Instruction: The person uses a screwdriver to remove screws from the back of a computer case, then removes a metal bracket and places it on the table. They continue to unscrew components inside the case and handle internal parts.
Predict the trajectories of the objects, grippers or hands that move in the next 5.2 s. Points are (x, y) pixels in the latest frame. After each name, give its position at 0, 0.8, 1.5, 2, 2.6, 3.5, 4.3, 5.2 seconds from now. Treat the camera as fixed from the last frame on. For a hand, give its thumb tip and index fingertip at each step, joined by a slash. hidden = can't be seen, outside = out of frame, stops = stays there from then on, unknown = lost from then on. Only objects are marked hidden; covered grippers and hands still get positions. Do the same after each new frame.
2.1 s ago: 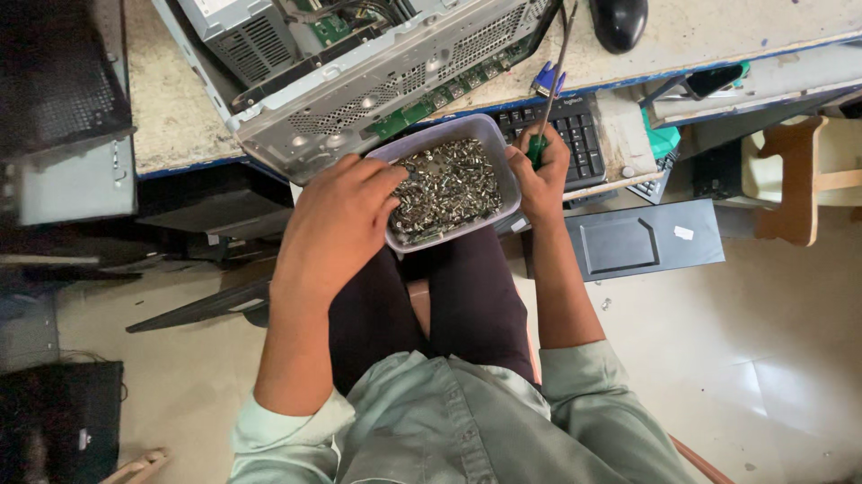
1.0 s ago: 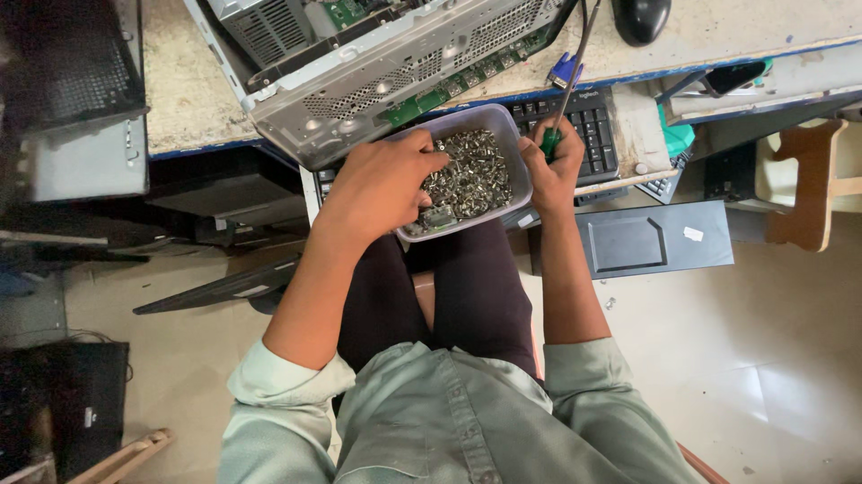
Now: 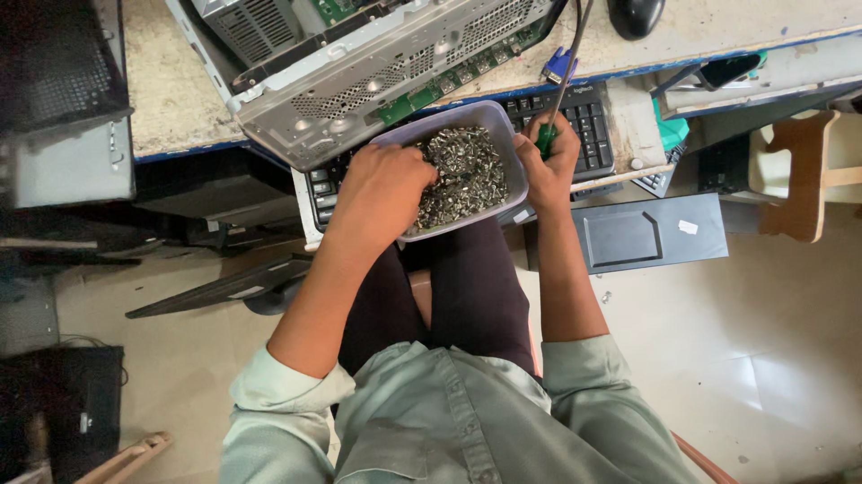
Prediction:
left hand: (417, 189)/(428, 188) (449, 205)/(453, 199) (413, 201)/(434, 195) (409, 203)/(432, 191) (462, 212)/(477, 191) (464, 207)/(472, 206) (455, 190)/(463, 191) (485, 180)/(486, 186)

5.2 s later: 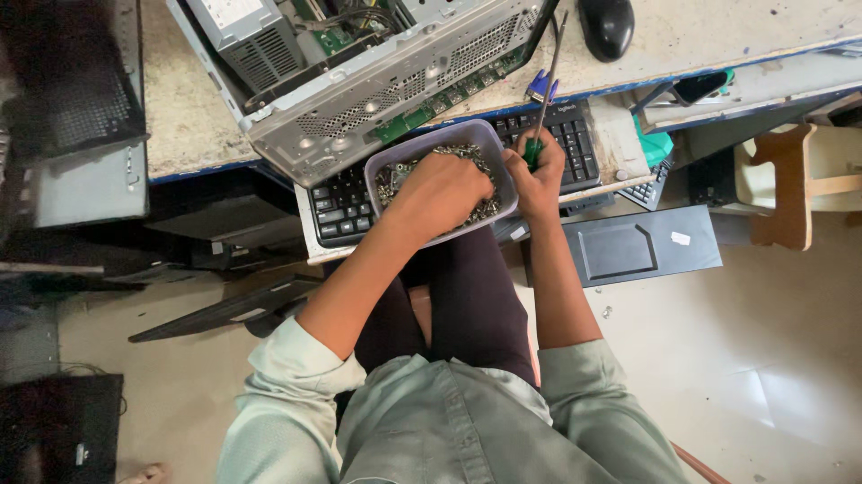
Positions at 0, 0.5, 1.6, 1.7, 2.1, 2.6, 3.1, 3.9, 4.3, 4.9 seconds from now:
green-handled screwdriver: (548, 97) (549, 98) (473, 228) (473, 229) (473, 222) (440, 207) (431, 204) (416, 208) (421, 200) (426, 206)
left hand: (475, 193)/(478, 199) (481, 208)/(481, 199) (379, 155)/(390, 144) (380, 155)/(392, 145) (387, 133)/(405, 119) (370, 98)/(398, 78) (372, 93)/(402, 77) (381, 102)/(402, 98) (378, 101)/(404, 98) (331, 85)/(315, 79)
right hand: (507, 152)/(522, 154) (509, 149)/(523, 153) (498, 268)/(502, 244) (497, 269)/(503, 246) (493, 263)/(499, 239) (449, 246)/(455, 218) (437, 247)/(449, 219) (421, 260)/(465, 242) (424, 252)/(467, 240) (440, 259)/(472, 239)

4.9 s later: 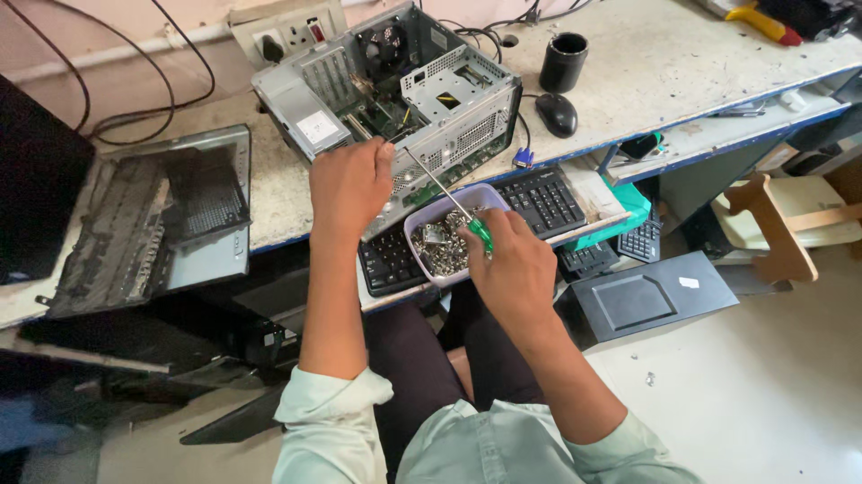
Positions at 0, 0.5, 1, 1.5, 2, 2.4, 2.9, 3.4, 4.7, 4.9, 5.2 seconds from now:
translucent plastic tub of screws: (457, 233) (457, 233) (457, 233) (457, 233) (457, 233) (457, 233) (457, 233) (467, 237) (598, 192) (647, 144) (647, 90)
green-handled screwdriver: (451, 198) (457, 197) (457, 200) (453, 208) (446, 204) (442, 206) (444, 214) (451, 207) (627, 195) (670, 132) (656, 63)
left hand: (390, 141)/(379, 143) (394, 148)/(375, 161) (432, 198)/(444, 188) (429, 175)/(440, 184) (429, 184)/(430, 185) (412, 160)/(390, 137) (413, 160)/(393, 145) (412, 163)/(392, 148) (403, 150)/(380, 132) stops
right hand: (465, 230)/(484, 217) (470, 219)/(490, 224) (462, 225)/(487, 213) (466, 243)/(486, 227) (466, 234)/(475, 224) (456, 246)/(457, 221) (454, 249)/(455, 230) (466, 238)/(452, 231) (585, 225)/(612, 217) (626, 175)/(655, 166) (627, 117)/(654, 93)

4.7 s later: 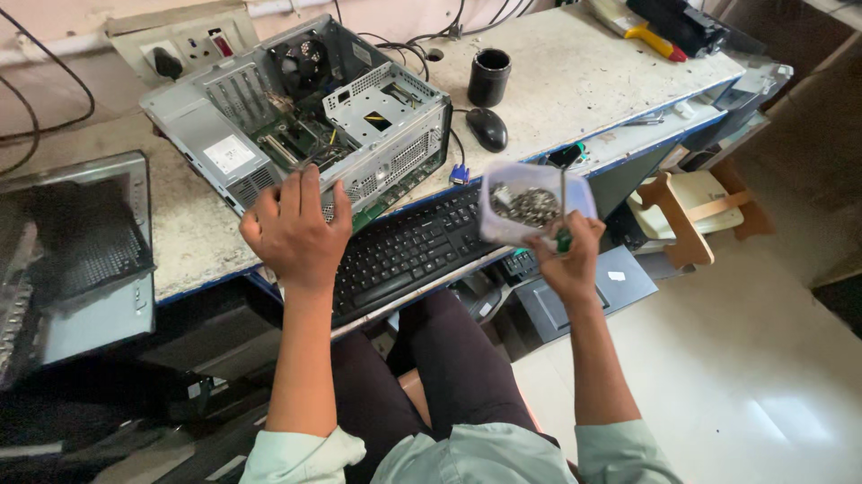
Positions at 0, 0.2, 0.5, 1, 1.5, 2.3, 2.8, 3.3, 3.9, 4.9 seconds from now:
translucent plastic tub of screws: (536, 206) (575, 157) (570, 105) stops
green-handled screwdriver: (563, 211) (595, 148) (576, 82) (477, 86) (515, 219) (458, 69) (430, 60) (496, 109) (435, 139) hidden
open desktop computer case: (303, 132) (303, 132) (303, 132) (317, 133) (335, 171) (308, 204) (323, 211) (321, 187) (309, 179) (319, 162)
perforated metal drive bracket: (381, 108) (381, 108) (381, 108) (381, 108) (381, 108) (381, 108) (381, 108) (381, 108) (381, 108) (278, 205)
left hand: (336, 184)/(309, 168) (336, 186)/(310, 169) (335, 183)/(309, 169) (327, 183)/(311, 169) (273, 225)/(276, 216) (312, 297)/(240, 277) (318, 292)/(225, 249) (207, 265)/(194, 186) (187, 273)/(139, 221) (211, 257)/(199, 210)
right hand: (527, 241)/(552, 234) (560, 189)/(585, 181) (555, 133)/(577, 110) (440, 138)/(464, 133) (471, 219)/(489, 230) (432, 138)/(453, 113) (419, 139)/(450, 121) (441, 162)/(471, 177) (436, 150)/(435, 131) (292, 183)/(313, 153)

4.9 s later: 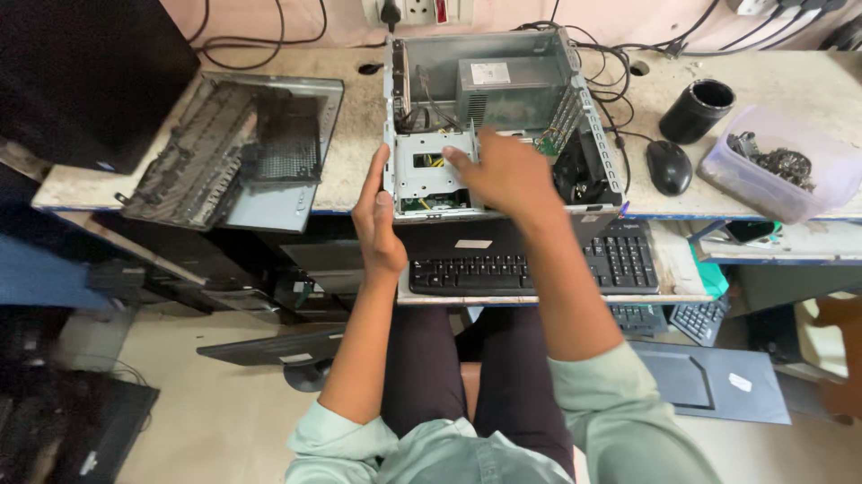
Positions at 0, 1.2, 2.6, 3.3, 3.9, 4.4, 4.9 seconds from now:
perforated metal drive bracket: (436, 165) (497, 168) (516, 133) (513, 134) (518, 178) (509, 196) (517, 207)
yellow and black power cable: hidden (442, 182) (479, 158) (505, 182) (500, 192) stops
left hand: (381, 191)/(383, 147) (400, 206)/(416, 168) (472, 159)/(470, 157) (499, 182)/(485, 179) (498, 190)/(495, 164) (501, 191)/(483, 181) (489, 194)/(485, 177)
right hand: (461, 151)/(489, 130) (519, 125)/(518, 98) (519, 125)/(500, 116) (523, 117)/(508, 125) (503, 124)/(500, 123) (482, 133)/(485, 132) (497, 132)/(489, 119)

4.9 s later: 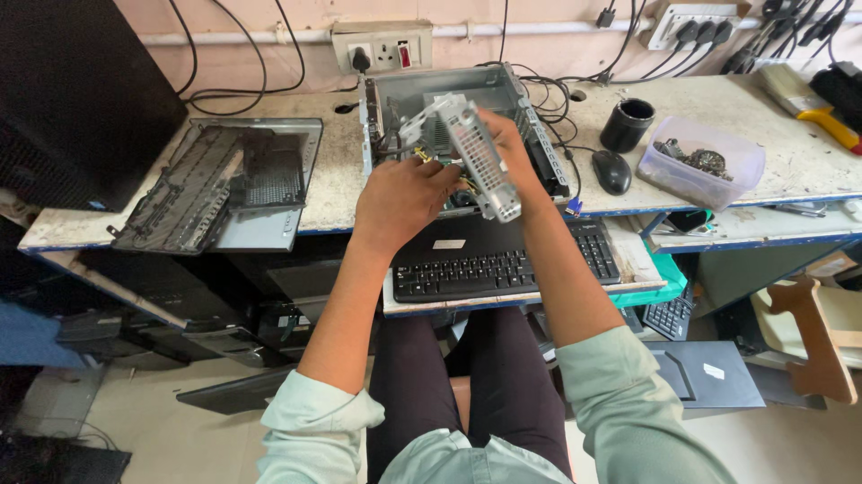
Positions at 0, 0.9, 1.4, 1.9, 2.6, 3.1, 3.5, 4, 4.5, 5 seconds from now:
perforated metal drive bracket: (467, 151) (461, 133) (448, 134) (530, 102) (509, 95) (630, 105) (581, 150) stops
yellow and black power cable: (466, 184) (464, 185) (460, 179) (464, 192) (415, 174) (415, 165) (409, 157) (408, 158) (417, 174) (417, 178)
left hand: (455, 186)/(450, 172) (452, 184)/(447, 182) (450, 186)/(451, 179) (451, 184)/(442, 188) (440, 211)/(432, 209) (434, 212)/(397, 214) (388, 182)/(385, 208) (389, 183)/(390, 196) (392, 206)/(390, 224) (394, 222)/(389, 242)
right hand: (456, 135)/(449, 127) (448, 140)/(440, 123) (451, 151)/(450, 131) (517, 114)/(495, 106) (540, 106)/(541, 98) (658, 105)/(683, 92) (603, 138)/(611, 130) (531, 153)/(547, 132) (548, 171)/(541, 161) (554, 191)/(549, 187)

